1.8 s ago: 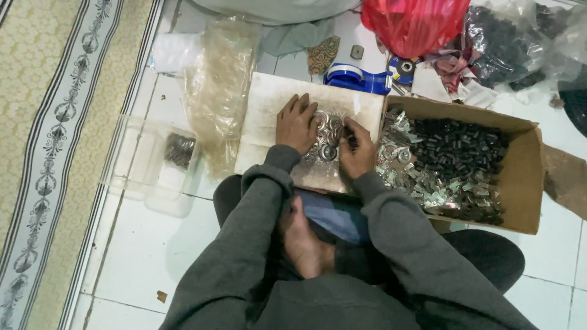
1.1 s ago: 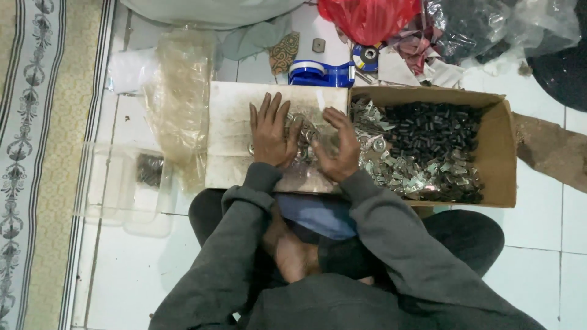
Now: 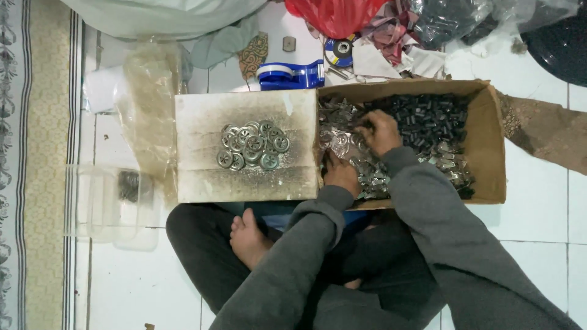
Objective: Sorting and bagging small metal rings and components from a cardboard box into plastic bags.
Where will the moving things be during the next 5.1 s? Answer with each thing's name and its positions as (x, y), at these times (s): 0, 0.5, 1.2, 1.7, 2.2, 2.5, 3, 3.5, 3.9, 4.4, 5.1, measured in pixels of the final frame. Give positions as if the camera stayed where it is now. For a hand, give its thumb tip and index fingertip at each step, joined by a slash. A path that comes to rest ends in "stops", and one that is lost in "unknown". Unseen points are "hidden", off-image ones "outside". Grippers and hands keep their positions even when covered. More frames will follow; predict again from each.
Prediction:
pile of round metal rings: (253, 146) (253, 146) (253, 146) (253, 146) (253, 146) (253, 146) (253, 146) (253, 146) (266, 143) (274, 141) (257, 142)
small bunch of metal rings: hidden hidden (339, 143) (343, 144) (364, 142) (352, 141) (288, 149) (262, 134) hidden hidden hidden
heap of flat metal plates: (341, 136) (343, 135) (343, 130) (343, 125) (345, 136) (345, 136) (345, 136) (345, 136) (345, 136) (345, 136) (356, 119)
left hand: (358, 185)/(337, 160) (360, 183)/(338, 160) (356, 173)/(344, 159) (360, 179)/(354, 173) (358, 165)/(349, 149) (349, 139)/(345, 136) (286, 144)/(276, 139) (249, 128)/(241, 121) (253, 130)/(247, 117) (270, 133)/(252, 110) (328, 130)/(333, 112)
right hand: (360, 130)/(363, 122) (364, 150)/(372, 144) (364, 144)/(364, 138) (354, 147)/(356, 142) (369, 141)/(369, 137) (361, 142)/(358, 136) (296, 142)/(301, 136) (286, 136)/(292, 120) (270, 158)/(282, 119) (295, 138)/(299, 114) (343, 136)/(348, 138)

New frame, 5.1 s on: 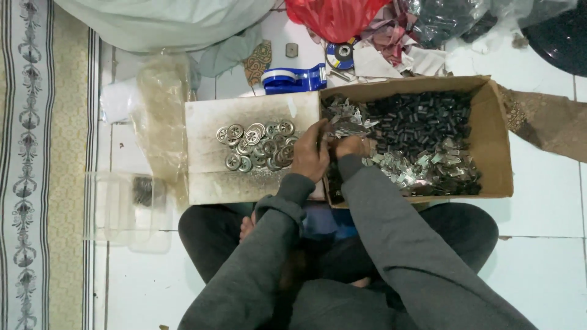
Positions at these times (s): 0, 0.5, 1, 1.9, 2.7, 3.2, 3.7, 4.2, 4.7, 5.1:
small bunch of metal rings: hidden (345, 142) (338, 138) (262, 143) hidden hidden hidden hidden hidden hidden
heap of flat metal plates: (350, 124) (335, 154) (335, 154) (335, 154) (335, 154) (335, 154) (341, 145) (336, 119) (334, 121) (338, 131)
left hand: (322, 134)/(325, 117) (312, 129)/(313, 121) (338, 147)/(334, 125) (250, 151)/(240, 143) (246, 152)/(235, 142) (263, 156)/(231, 143) (318, 156)/(328, 145) (330, 134)/(317, 146) (320, 122)/(321, 127) (322, 135)/(323, 131)
right hand: (341, 142)/(346, 144) (344, 140)/(348, 140) (340, 138)/(341, 137) (271, 146)/(279, 144) (278, 150)/(278, 138) (280, 141)/(283, 123) (356, 136)/(356, 126) (334, 137)/(353, 123) (338, 139)/(343, 115) (353, 140)/(358, 125)

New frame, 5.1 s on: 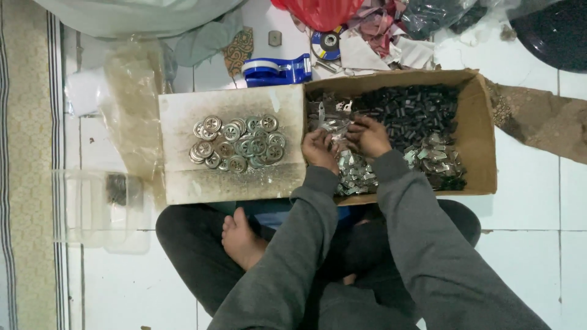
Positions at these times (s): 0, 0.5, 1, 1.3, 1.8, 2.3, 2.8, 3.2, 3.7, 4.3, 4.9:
heap of flat metal plates: (336, 126) (336, 134) (341, 141) (338, 139) (335, 144) (332, 133) (330, 134) (331, 130) (332, 124) (338, 138) (335, 135)
left hand: (318, 130)/(319, 125) (309, 104)/(307, 103) (340, 124)/(335, 114) (363, 186)/(349, 157) (363, 194)/(347, 168) (353, 201)/(343, 172) (361, 192)/(340, 159) (355, 186)/(342, 162) (356, 193)/(341, 163) (371, 191)/(340, 158) (370, 190)/(345, 161)
right hand: (352, 134)/(357, 117) (346, 132)/(346, 102) (349, 146)/(348, 142) (344, 137)/(355, 135) (339, 137)/(351, 129) (329, 138)/(339, 124) (330, 138)/(336, 120) (331, 140)/(338, 110) (335, 146)/(332, 125) (344, 128)/(343, 105) (346, 140)/(341, 132)

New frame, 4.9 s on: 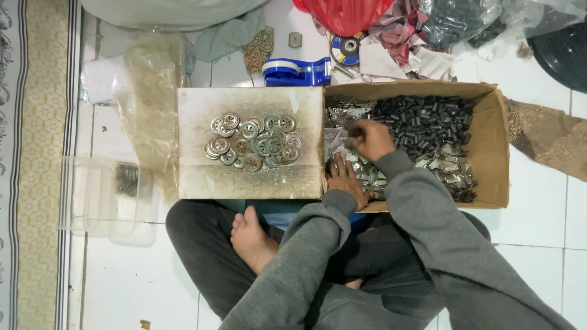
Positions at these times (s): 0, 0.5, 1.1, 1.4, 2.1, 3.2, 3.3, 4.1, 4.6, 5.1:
pile of round metal rings: (253, 140) (253, 140) (253, 140) (253, 140) (253, 140) (253, 140) (253, 140) (253, 140) (228, 129) (204, 134)
heap of flat metal plates: (343, 136) (351, 114) (354, 126) (346, 137) stops
clear plastic bag: hidden hidden hidden hidden (175, 123) (176, 137) (178, 134) (189, 139) (198, 139) (199, 141)
left hand: (374, 191)/(351, 162) (359, 191)/(348, 178) (372, 186)/(355, 160) (358, 166)/(355, 147) (194, 152)/(188, 141) (225, 141)/(205, 127) (219, 143)/(206, 128) (229, 148)/(233, 133) (245, 144)/(248, 123) (253, 143)/(258, 125)
right hand: (353, 141)/(349, 133) (331, 148)/(335, 129) (367, 133)/(369, 130) (364, 124)/(368, 117) (215, 135)/(215, 127) (235, 136)/(237, 135) (240, 136)/(242, 137) (253, 143)/(251, 142) (257, 134)/(265, 89) (262, 115)/(259, 100)

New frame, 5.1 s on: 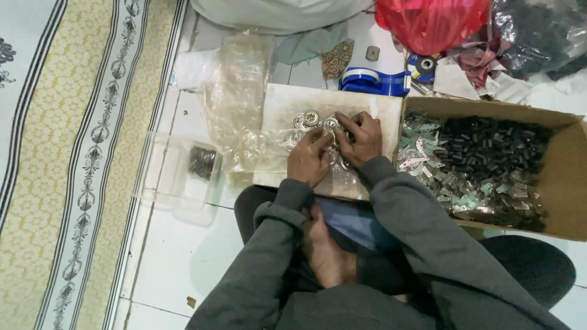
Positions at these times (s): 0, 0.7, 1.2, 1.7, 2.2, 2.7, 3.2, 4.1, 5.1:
pile of round metal rings: (330, 134) (313, 136) stops
clear plastic bag: (273, 147) (278, 147) (279, 149) (282, 148) (285, 145) stops
handful of metal rings: (349, 136) (378, 131) (353, 135) (375, 137) (349, 142) (346, 143) (351, 142) (347, 145) (341, 144)
left hand: (324, 155)/(331, 138) (336, 149)/(335, 134) (335, 150)/(334, 129) (338, 149)/(338, 128) (338, 155)/(339, 130) (344, 158)/(345, 129) (346, 158)/(344, 128) (342, 157)/(343, 126) (344, 153)/(343, 125)
right hand: (334, 129)/(334, 115) (405, 104)/(386, 110) (338, 141)/(342, 136) (375, 124)/(375, 108) (357, 126)/(367, 131) (364, 126)/(367, 133) (391, 115)/(377, 131) (364, 114)/(373, 130) (399, 105)/(385, 115)

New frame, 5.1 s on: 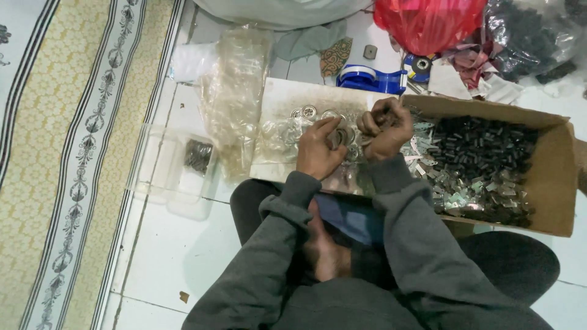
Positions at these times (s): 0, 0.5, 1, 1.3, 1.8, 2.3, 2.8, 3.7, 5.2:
clear plastic bag: (285, 136) (285, 135) (285, 136) (287, 136) (287, 135) (283, 102) (294, 99) (281, 124) (294, 132)
handful of metal rings: (338, 138) hidden hidden hidden hidden hidden hidden (265, 126) (271, 133)
handful of metal rings: (373, 124) (351, 133) (346, 137) (345, 137) hidden hidden hidden hidden hidden
left hand: (341, 148)/(340, 120) (342, 148)/(341, 120) (350, 152)/(340, 122) (349, 152)/(339, 123) (341, 139)/(337, 120) (260, 84)/(265, 60) (277, 109)/(282, 74) (330, 132)/(335, 101) (347, 144)/(350, 117)
right hand: (396, 101)/(382, 111) (382, 110)/(366, 126) (383, 121)/(360, 133) (368, 138)/(347, 124) (350, 138)/(350, 130) (300, 76)/(304, 88) (327, 80)/(320, 87) (337, 119)/(340, 107) (401, 122)/(392, 113)

